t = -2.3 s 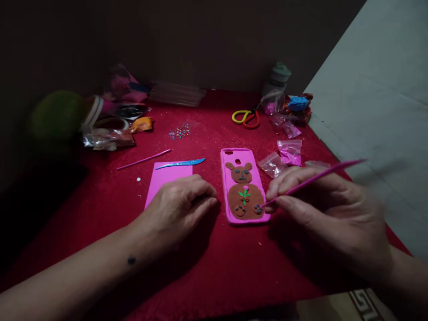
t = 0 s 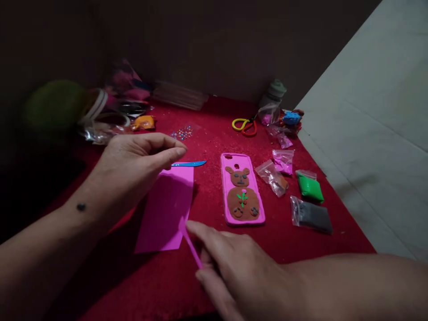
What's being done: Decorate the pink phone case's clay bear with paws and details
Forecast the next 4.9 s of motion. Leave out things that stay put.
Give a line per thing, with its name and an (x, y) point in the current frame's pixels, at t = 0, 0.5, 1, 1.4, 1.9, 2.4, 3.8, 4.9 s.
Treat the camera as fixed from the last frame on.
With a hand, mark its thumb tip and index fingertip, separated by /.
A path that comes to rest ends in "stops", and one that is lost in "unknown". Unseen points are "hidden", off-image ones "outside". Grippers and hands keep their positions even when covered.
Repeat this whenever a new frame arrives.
pink flat-tipped sculpting tool: (193, 249) (180, 220) stops
bag of dark gray clay: (312, 215) (312, 215) (326, 229) (332, 252) (332, 268) (326, 265) (333, 264) (324, 247)
left hand: (186, 152)/(189, 157) (182, 143)/(180, 147) unknown
right hand: (204, 256)/(188, 219) (303, 232)/(288, 215) (312, 233)/(308, 208) (319, 258)/(322, 242) (316, 266)/(323, 257) (316, 266)/(320, 256) (312, 272)/(319, 243) (307, 246)/(311, 223)

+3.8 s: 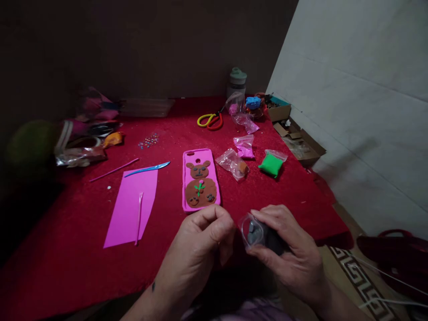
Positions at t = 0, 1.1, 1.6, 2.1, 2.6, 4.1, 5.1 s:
bag of dark gray clay: (261, 233) (262, 220) (259, 196) stops
left hand: (234, 217)/(227, 236) (229, 225)/(233, 227) (232, 228)/(234, 244) (235, 237)/(238, 255) (230, 238)/(228, 228) (213, 241)/(216, 233) (222, 233)/(234, 216)
right hand: (249, 242)/(251, 216) (252, 222)/(253, 200) (244, 240)/(225, 220) (240, 244)/(219, 239) (235, 230)/(232, 233) (220, 227)/(219, 243) (249, 214)/(246, 221)

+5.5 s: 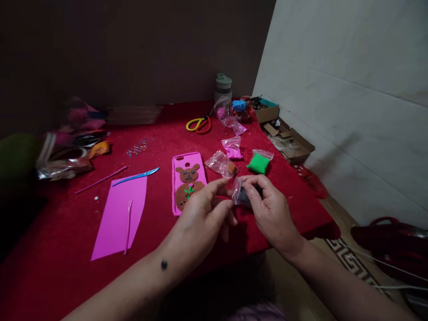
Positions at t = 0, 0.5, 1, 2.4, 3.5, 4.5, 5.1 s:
bag of dark gray clay: (246, 193) (248, 202) (246, 208) (244, 202) stops
left hand: (233, 200)/(233, 184) (236, 202)/(241, 199) (232, 202)/(238, 203) (235, 208)/(245, 203) (191, 245)/(199, 238) (186, 248)/(193, 240) (194, 244)/(199, 233)
right hand: (245, 183)/(242, 187) (251, 186)/(245, 190) (247, 191)/(242, 196) (240, 201)/(236, 215) (230, 217)/(225, 222) (211, 227)/(214, 219) (196, 238)/(198, 228)

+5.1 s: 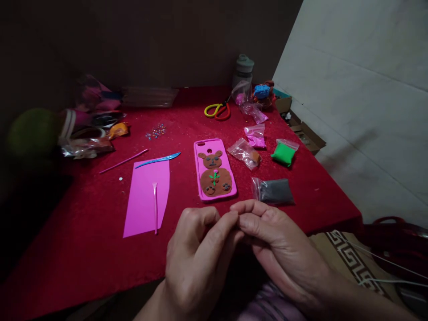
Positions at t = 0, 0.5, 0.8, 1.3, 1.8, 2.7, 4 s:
left hand: (231, 226)/(237, 216) (222, 232)/(226, 238) (223, 230)/(222, 227) (210, 225)/(216, 226) (213, 222)/(219, 221) (206, 212)/(214, 218) (222, 234)/(228, 223)
right hand: (236, 220)/(234, 211) (241, 227)/(235, 228) (242, 224)/(236, 227) (239, 219)/(230, 222) (240, 223)/(229, 226) (240, 222)/(229, 224) (218, 226)/(221, 233)

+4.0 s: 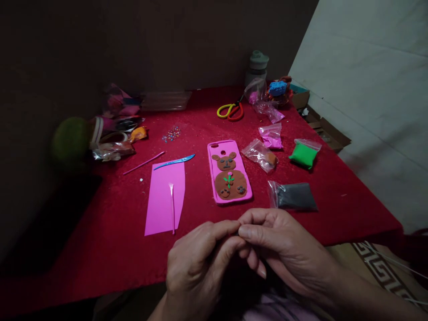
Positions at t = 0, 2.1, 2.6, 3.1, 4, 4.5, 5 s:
right hand: (236, 232)/(238, 239) (228, 199)/(223, 196) (234, 194)/(225, 191) (254, 155)/(251, 156) (236, 157)/(226, 155) (232, 148)/(221, 151) (244, 144)/(225, 145)

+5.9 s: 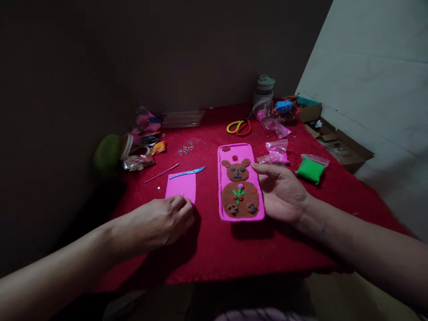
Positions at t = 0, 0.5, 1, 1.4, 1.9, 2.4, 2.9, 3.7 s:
pink phone case with clay bear: (239, 182) (240, 182) (249, 171) (252, 163) (245, 167) (243, 168) (241, 178) (239, 182)
pink flat-tipped sculpting tool: (196, 194) (206, 173) (216, 154) (228, 158) (171, 112) (201, 166) (208, 175) (214, 182)
right hand: (249, 167)/(247, 165) (251, 168)/(246, 164) (262, 154)/(245, 147) (267, 147)/(246, 141) (263, 155)/(247, 147) (258, 160)/(239, 150) (253, 165)/(233, 159) (247, 170)/(232, 164)

